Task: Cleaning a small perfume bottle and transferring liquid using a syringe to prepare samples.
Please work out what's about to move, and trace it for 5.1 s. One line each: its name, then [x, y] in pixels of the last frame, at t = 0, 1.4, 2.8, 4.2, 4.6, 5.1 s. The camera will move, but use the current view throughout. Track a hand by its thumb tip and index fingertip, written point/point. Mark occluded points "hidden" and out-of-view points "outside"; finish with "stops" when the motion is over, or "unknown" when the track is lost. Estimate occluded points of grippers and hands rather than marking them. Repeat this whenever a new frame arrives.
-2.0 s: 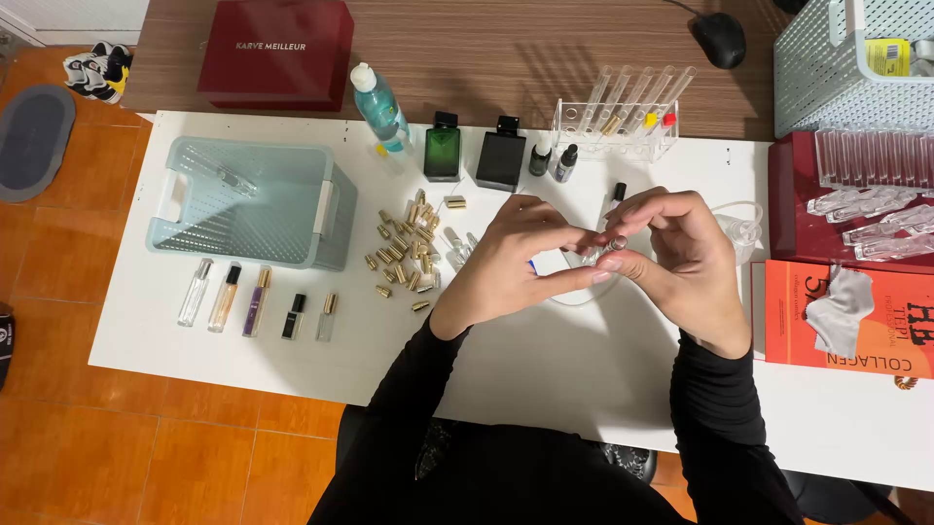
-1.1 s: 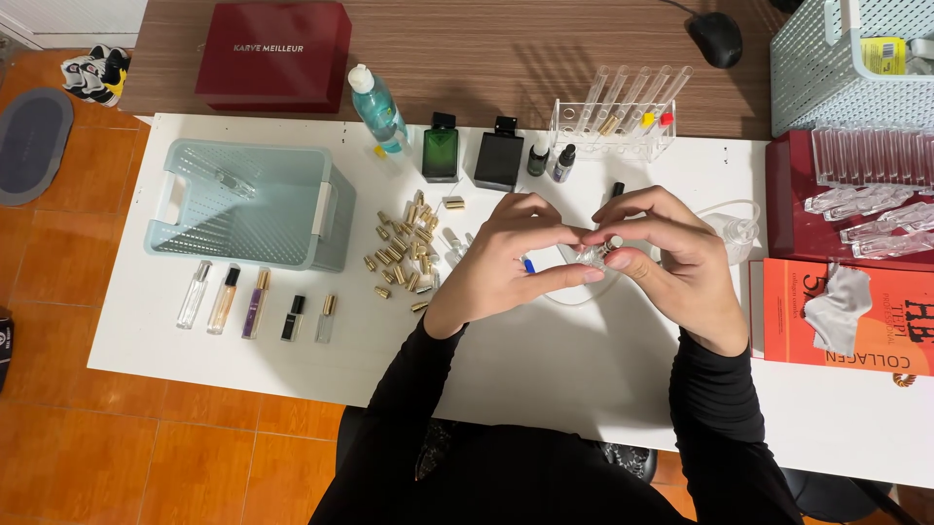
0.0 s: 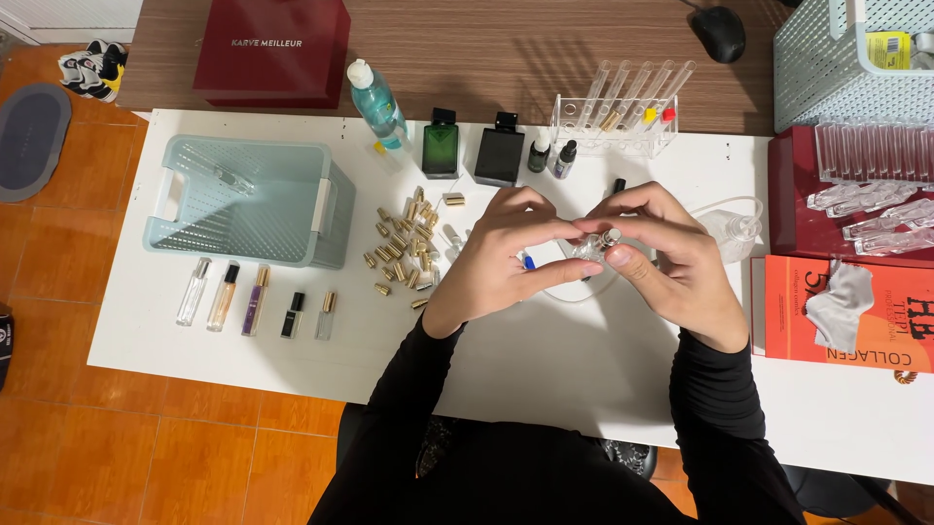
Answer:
small clear glass spray bottle: [594, 245] [589, 241] [590, 237] [672, 254] [650, 246] [673, 244]
left hand: [592, 275]/[588, 234] [591, 270]/[581, 232] [593, 264]/[585, 227] [372, 199]/[424, 255] [367, 196]/[420, 251] [376, 187]/[420, 242]
right hand: [606, 253]/[591, 228] [598, 251]/[595, 227] [598, 245]/[592, 222] [703, 257]/[669, 242] [682, 241]/[636, 216] [713, 236]/[653, 219]

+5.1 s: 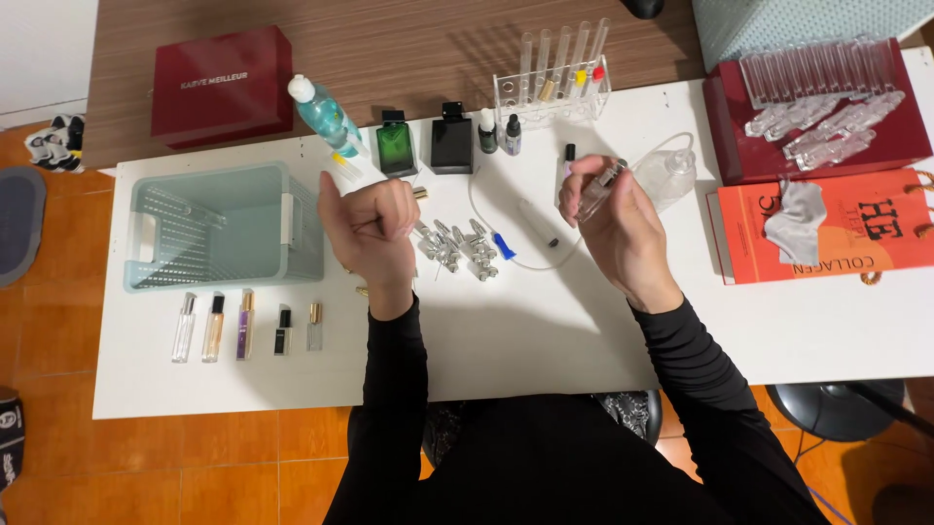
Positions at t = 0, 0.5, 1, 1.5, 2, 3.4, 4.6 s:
small clear glass spray bottle: [600, 190] [613, 185] [624, 186] [660, 175] hidden hidden hidden
left hand: [318, 187]/[372, 234] [367, 148]/[417, 200] [435, 125]/[464, 75] [477, 134]/[473, 209] [560, 156]/[514, 174] [561, 108]/[523, 145] [441, 88]/[444, 159]
right hand: [631, 173]/[579, 171] [627, 159]/[600, 144] [631, 160]/[636, 142] [680, 142]/[686, 147] [684, 146]/[700, 161] [704, 134]/[710, 152] [681, 142]/[698, 150]

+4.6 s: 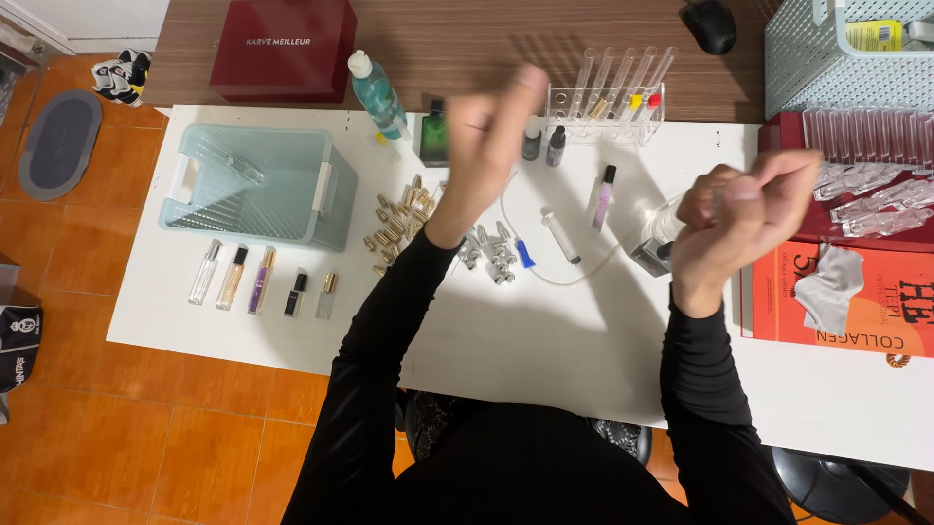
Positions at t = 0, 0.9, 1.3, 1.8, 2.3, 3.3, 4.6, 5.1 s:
small clear glass spray bottle: hidden [648, 218] [590, 187] [482, 136] [480, 136] [509, 146] [582, 183] [581, 190]
silver bottle cap: hidden hidden hidden hidden hidden [563, 268] [587, 149] [585, 159]
left hand: [501, 75]/[490, 148] [647, 252]/[655, 199] [601, 220]/[603, 178] [494, 154]/[493, 122] [490, 154]/[489, 125] [515, 167]/[521, 139] [582, 198]/[586, 188] [580, 207]/[586, 201]
right hand: [742, 173]/[758, 185] [695, 204]/[684, 154] [669, 191]/[650, 139] [569, 227]/[563, 220] [533, 301]/[542, 268] [562, 283]/[572, 267] [561, 236]/[590, 116] [570, 219]/[589, 137]

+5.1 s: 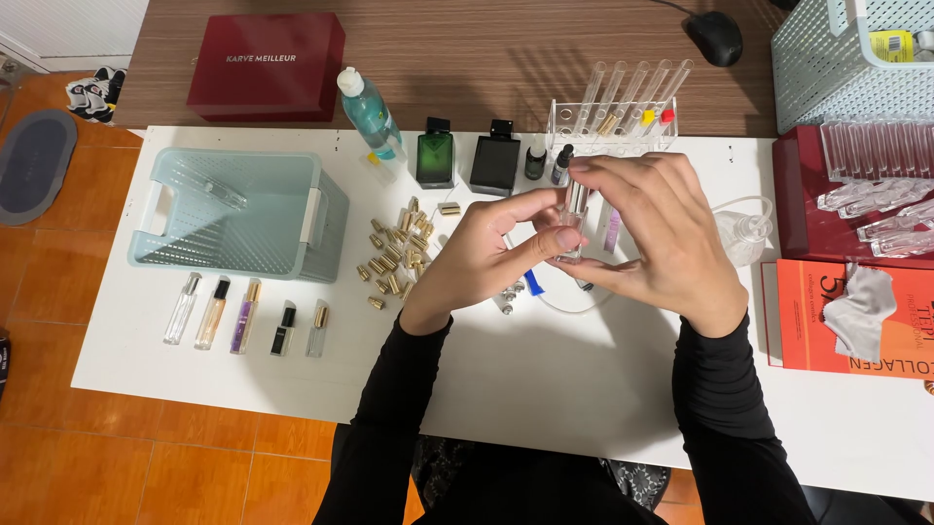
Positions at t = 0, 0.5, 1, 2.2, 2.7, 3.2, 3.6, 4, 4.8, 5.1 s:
small clear glass spray bottle: [572, 226] [574, 220] [573, 222] [537, 186] [546, 192] [539, 191] [535, 197] [521, 178] [538, 182] [512, 184]
silver bottle cap: [576, 194] [579, 182] [578, 183] [537, 142] [546, 151] [542, 152] [540, 157] [522, 140] [541, 152] [513, 153]
white cleaning cloth: [860, 309] [860, 309] [860, 309] [860, 309] [898, 303] [833, 346] [614, 236] [541, 171] [537, 203] [517, 198]
left hand: [572, 245]/[578, 236] [585, 262]/[572, 146] [580, 269]/[572, 154] [556, 235]/[531, 126] [564, 233]/[532, 122] [558, 239]/[533, 127] [553, 255]/[534, 126] [544, 227]/[517, 116] [531, 215]/[531, 137] [528, 204]/[512, 128]
right hand: [561, 255]/[580, 173] [566, 256]/[590, 164] [564, 257]/[594, 154] outside [862, 322]/[894, 333] outside [688, 187]/[685, 192] [594, 174]/[586, 177] [545, 186]/[537, 176] [527, 198]/[517, 174]

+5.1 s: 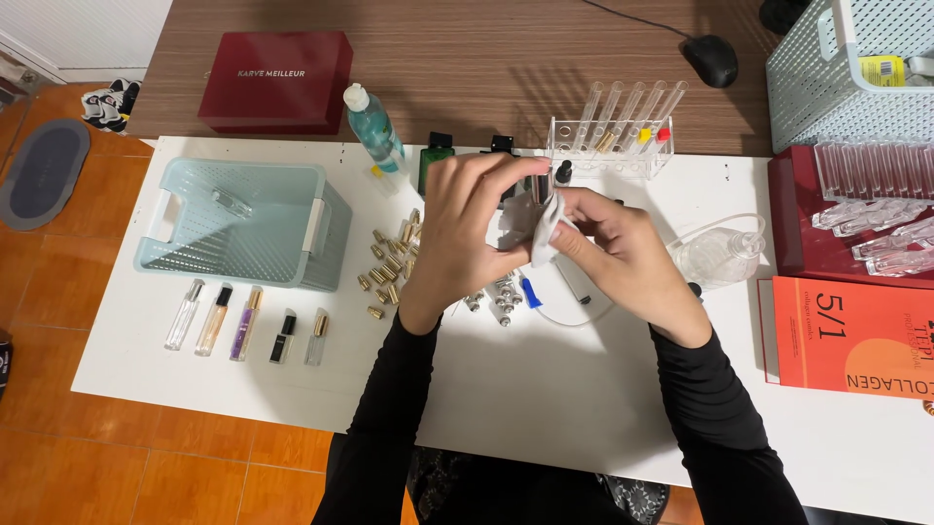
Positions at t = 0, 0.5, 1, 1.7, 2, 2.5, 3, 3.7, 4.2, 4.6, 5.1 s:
silver bottle cap: [540, 187] [549, 195] [549, 197] [551, 202] stops
white cleaning cloth: [541, 229] [551, 237] [552, 246] [544, 246] [542, 246] [544, 247] [545, 249] [542, 247] [552, 251] [550, 250] [543, 250]
left hand: [553, 235]/[541, 165] [547, 254]/[550, 177] [547, 261]/[548, 178] [561, 246]/[556, 179] [556, 245]/[556, 178] [558, 265]/[557, 182] [554, 268]/[556, 182] [556, 249]/[554, 181] [549, 267]/[560, 184] stops
right hand: [551, 229]/[541, 204] [559, 223]/[550, 207] [553, 237]/[549, 223] [548, 247]/[547, 227] [547, 246]/[548, 229] [545, 246]/[546, 229] [546, 244]/[547, 232] [546, 256]/[543, 215] [556, 237]/[551, 229] [554, 240]/[552, 228] [550, 247]/[547, 220]

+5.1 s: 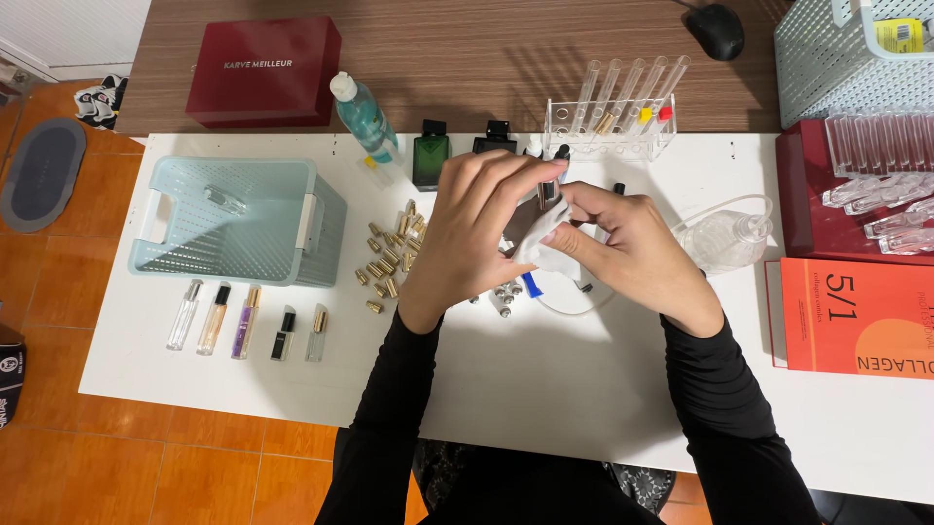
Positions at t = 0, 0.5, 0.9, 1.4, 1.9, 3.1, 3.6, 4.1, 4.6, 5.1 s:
silver bottle cap: [549, 190] [535, 187] [538, 193] [543, 192] [547, 193] [544, 188] [532, 178] [543, 181] stops
left hand: [547, 258]/[555, 169] [555, 262]/[546, 167] [544, 268]/[545, 173] [545, 251]/[543, 171] [546, 263]/[549, 172] [549, 240]/[546, 162] [539, 245]/[531, 143] [550, 226]/[541, 154] [552, 238]/[541, 154] [547, 235]/[544, 150]
right hand: [548, 235]/[544, 206] [543, 228]/[541, 206] [552, 225]/[543, 213] [550, 238]/[539, 209] [552, 235]/[546, 218] [547, 234]/[537, 207] [548, 225]/[535, 191] [541, 239]/[530, 194] [559, 231]/[544, 184] [549, 239]/[537, 196]

